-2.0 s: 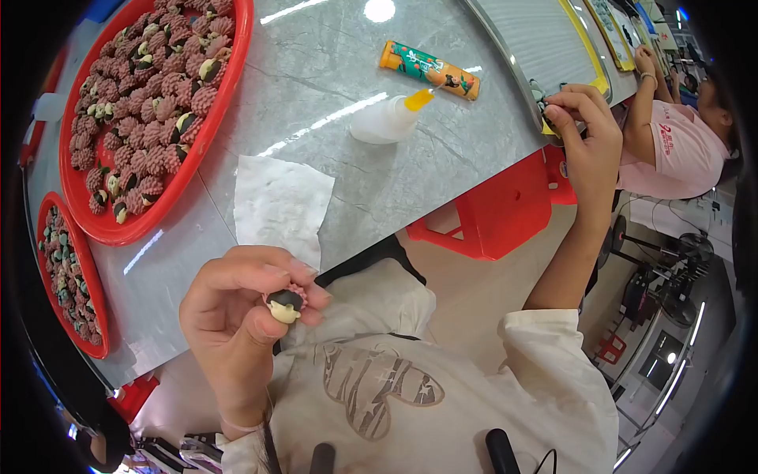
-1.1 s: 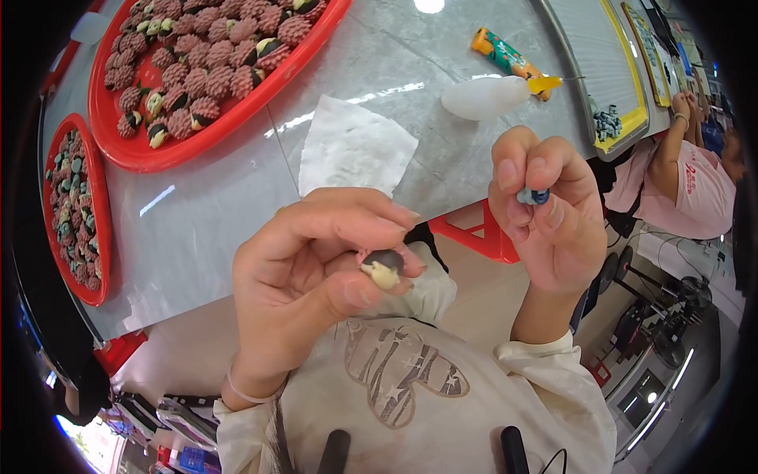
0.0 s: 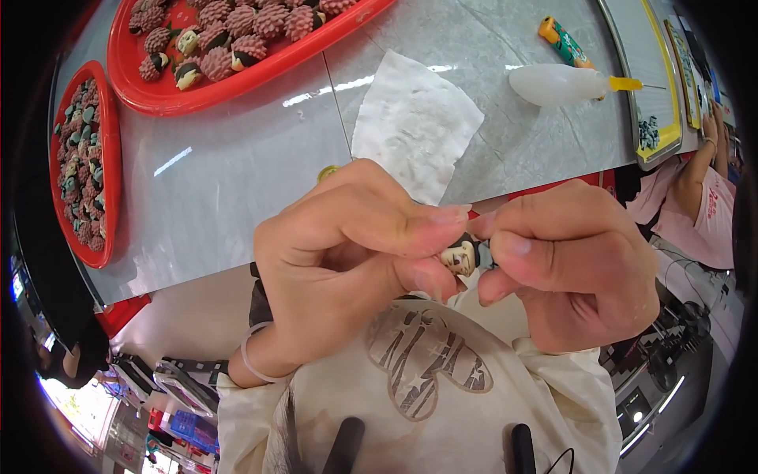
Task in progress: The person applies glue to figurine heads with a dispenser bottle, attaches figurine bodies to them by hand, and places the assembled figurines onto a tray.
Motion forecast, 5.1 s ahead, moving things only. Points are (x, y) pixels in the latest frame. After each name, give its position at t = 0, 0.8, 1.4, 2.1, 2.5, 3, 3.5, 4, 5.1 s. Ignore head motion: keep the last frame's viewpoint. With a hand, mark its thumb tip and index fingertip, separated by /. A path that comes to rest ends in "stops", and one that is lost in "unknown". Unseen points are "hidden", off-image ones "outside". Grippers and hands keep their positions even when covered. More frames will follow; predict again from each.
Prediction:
glue bottle with yellow nozzle: (565, 84) (565, 84) (565, 84) (565, 84) (565, 84) (565, 84) (607, 104) (644, 194) (610, 104)
pink-haired figurine head: (459, 255) (451, 229) hidden hidden hidden hidden hidden hidden hidden
blue figurine body: (486, 254) (484, 233) hidden hidden hidden hidden hidden hidden hidden
pink-haired figurine head: hidden hidden hidden hidden hidden hidden (280, 161) (430, 201) (442, 205)
left hand: (456, 279)/(425, 240) (439, 242)/(436, 191) (76, 182)/(58, 159) (62, 124)/(68, 103) outside (206, 20)/outside (352, 225)/(296, 112) (440, 224)/(423, 159) (436, 223)/(434, 172)
right hand: (483, 250)/(521, 249) (462, 253)/(510, 234) (557, 238)/(553, 158) (555, 174)/(551, 154) (573, 184)/(573, 168) (610, 153)/(607, 133) (592, 121)/(581, 70) (683, 229)/(631, 126) (620, 132)/(641, 108)

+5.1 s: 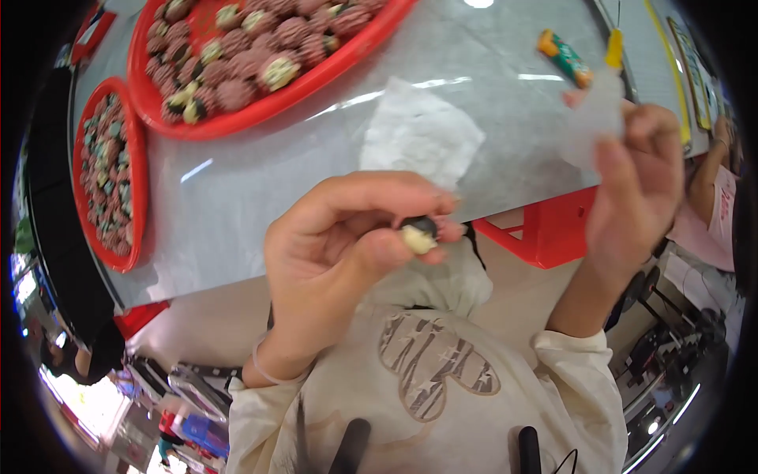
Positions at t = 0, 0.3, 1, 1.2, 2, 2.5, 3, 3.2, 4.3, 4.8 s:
glue bottle with yellow nozzle: (596, 116) (556, 107) (556, 107) (556, 107) (556, 107) (556, 107) (556, 107) (556, 107) (631, 200) (613, 276)
pink-haired figurine head: (418, 233) (407, 240) (435, 246) (435, 244) (457, 272) (420, 250) hidden hidden hidden hidden
blue figurine body: hidden hidden hidden (680, 157) (491, 270) (449, 255) hidden hidden hidden hidden
pink-haired figurine head: hidden hidden hidden hidden hidden hidden (201, 111) (201, 99) (426, 230) (427, 232)
left hand: (407, 252)/(415, 200) (394, 258)/(393, 209) (435, 256)/(416, 214) (426, 260)/(418, 216) (452, 305)/(430, 229) (454, 288)/(437, 224) (56, 186)/(53, 163) (178, 112)/(183, 88) (427, 254)/(418, 175) (422, 248)/(423, 188)
right hand: (610, 143)/(633, 115) (592, 125)/(606, 89) (658, 140)/(659, 122) (689, 167)/(687, 138) (491, 299)/(530, 265) (445, 276)/(467, 261) (610, 290)/(593, 191) (642, 230)/(625, 175) (686, 236)/(631, 138) (626, 328)/(651, 200)

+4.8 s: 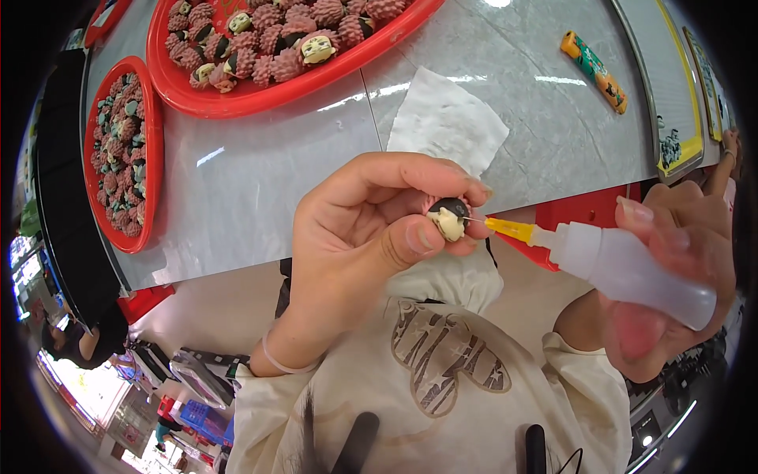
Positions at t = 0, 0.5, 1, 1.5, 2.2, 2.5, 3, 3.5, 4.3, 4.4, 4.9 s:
glue bottle with yellow nozzle: (625, 270) (643, 250) (576, 98) (586, 106) (586, 106) (586, 106) (586, 106) (586, 106) (586, 106) (586, 106) (639, 163)
pink-haired figurine head: (448, 218) (441, 215) (423, 213) (434, 210) (472, 228) (469, 242) (450, 217) hidden hidden hidden hidden
blue figurine body: hidden hidden hidden hidden (524, 238) (503, 242) (470, 229) hidden hidden hidden hidden
pink-haired figurine head: hidden hidden hidden hidden hidden hidden hidden (231, 69) (225, 58) (201, 65) (422, 228)
left hand: (446, 230)/(446, 175) (440, 223)/(437, 174) (416, 232)/(402, 180) (427, 224)/(411, 175) (484, 247)/(455, 182) (472, 275)/(447, 204) (474, 253)/(453, 186) (112, 133)/(119, 86) (229, 73)/(226, 35) (224, 78)/(222, 39) (425, 264)/(433, 184)
right hand: (635, 323)/(663, 202) (706, 348)/(705, 206) (579, 124)/(607, 88) (673, 150)/(671, 136) (535, 262)/(556, 208) (501, 262)/(538, 238) (476, 244)/(506, 237) (636, 256)/(629, 165) (645, 143)/(653, 113) (615, 122)/(623, 84) (675, 180)/(619, 111)

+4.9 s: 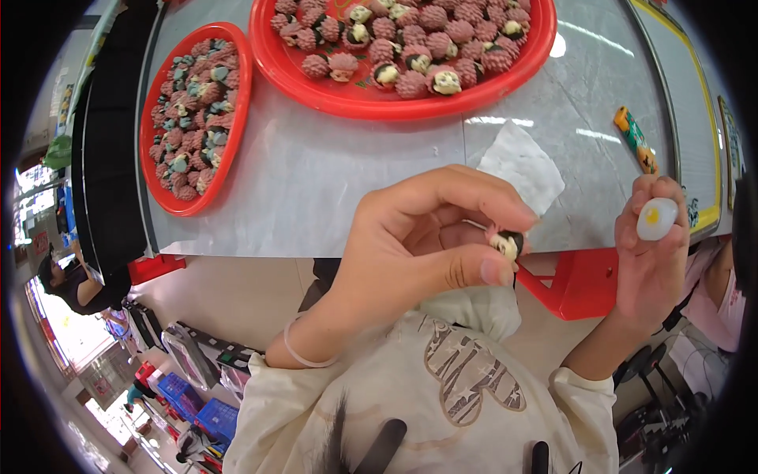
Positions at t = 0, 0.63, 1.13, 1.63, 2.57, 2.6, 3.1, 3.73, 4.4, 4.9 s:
glue bottle with yellow nozzle: (656, 218) (632, 280) (630, 305) (671, 192) (636, 178) stops
pink-haired figurine head: (506, 243) (501, 238) (507, 245) (509, 249) (512, 241) (515, 243) (555, 267) (545, 280) (269, 132) hidden
blue figurine body: hidden hidden hidden hidden (693, 219) (693, 225) (618, 273) (558, 287) hidden hidden
left hand: (509, 268)/(512, 213) (507, 252)/(492, 199) (510, 257)/(498, 210) (508, 261)/(498, 220) (512, 254)/(495, 214) (512, 253)/(497, 213) (562, 283)/(537, 229) (540, 306)/(523, 257) (293, 148)/(293, 99) (168, 113)/(168, 94)
right hand: (683, 233)/(648, 175) (640, 335)/(654, 239) (623, 364)/(669, 270) (670, 222)/(686, 200) (701, 229)/(701, 201) (700, 235)/(697, 203) (633, 287)/(634, 253) (551, 288)/(588, 287) (581, 334)/(604, 248) (597, 253)/(602, 228)

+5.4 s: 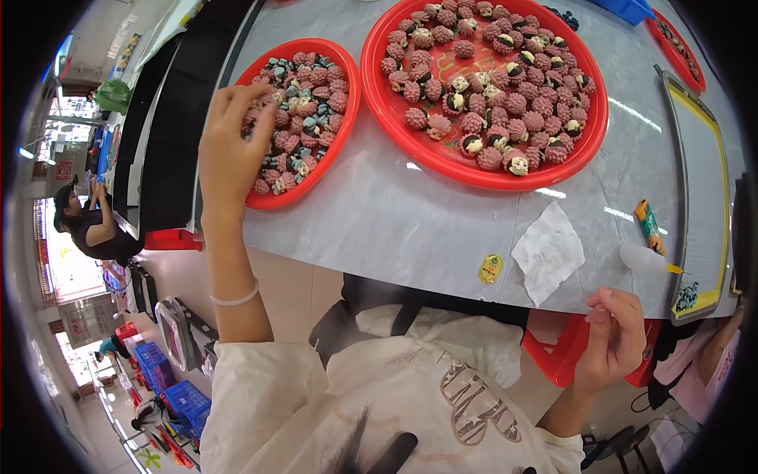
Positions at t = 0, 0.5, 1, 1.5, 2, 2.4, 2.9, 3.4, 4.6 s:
glue bottle with yellow nozzle: (644, 258) (644, 258) (644, 258) (644, 258) (647, 305) (637, 324) (629, 365) (667, 287) (642, 264)
pink-haired figurine head: (515, 162) (515, 162) (515, 162) (480, 150) (556, 297) (553, 299) (554, 305) (557, 303) (562, 312)
left hand: (271, 107)/(271, 90) (287, 111)/(284, 94) (339, 99)/(358, 68) (475, 161)/(499, 141) (563, 305)/(557, 269) (562, 310)/(557, 273) (563, 309)/(560, 279) (557, 308)/(567, 282) (560, 318)/(563, 291)
right hand: (605, 307)/(605, 293) (603, 303)/(603, 288) (620, 304)/(622, 289) (654, 280)/(671, 256) (653, 330)/(649, 280) (641, 357)/(656, 298) (630, 400)/(665, 337) (677, 309)/(688, 288) (678, 332)/(683, 304)

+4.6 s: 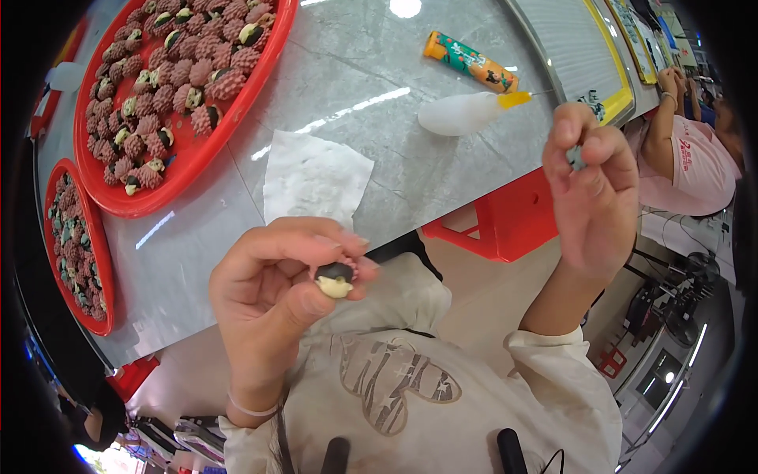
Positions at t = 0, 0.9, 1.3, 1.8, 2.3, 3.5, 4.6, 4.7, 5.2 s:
glue bottle with yellow nozzle: (463, 114) (463, 114) (463, 114) (463, 114) (463, 114) (501, 169) (497, 277) (508, 262) (467, 101)
pink-haired figurine head: (335, 277) (346, 297) (328, 285) hidden hidden hidden hidden hidden hidden
blue figurine body: (577, 156) (392, 284) (365, 277) hidden hidden hidden hidden hidden hidden
left hand: (322, 295)/(322, 246) (340, 342)/(332, 263) (339, 315)/(327, 264) (85, 269)/(75, 250) (126, 144)/(120, 120) (288, 299)/(292, 232) (307, 291)/(301, 240) (312, 294)/(301, 238) (297, 292)/(290, 255)
right hand: (594, 176)/(580, 129) (392, 312)/(419, 278) (372, 282)/(386, 281) (457, 281)/(465, 212) (509, 199)/(503, 174) (557, 200)/(497, 114) (502, 337)/(527, 205) (506, 320)/(534, 199) (466, 127)/(500, 78)

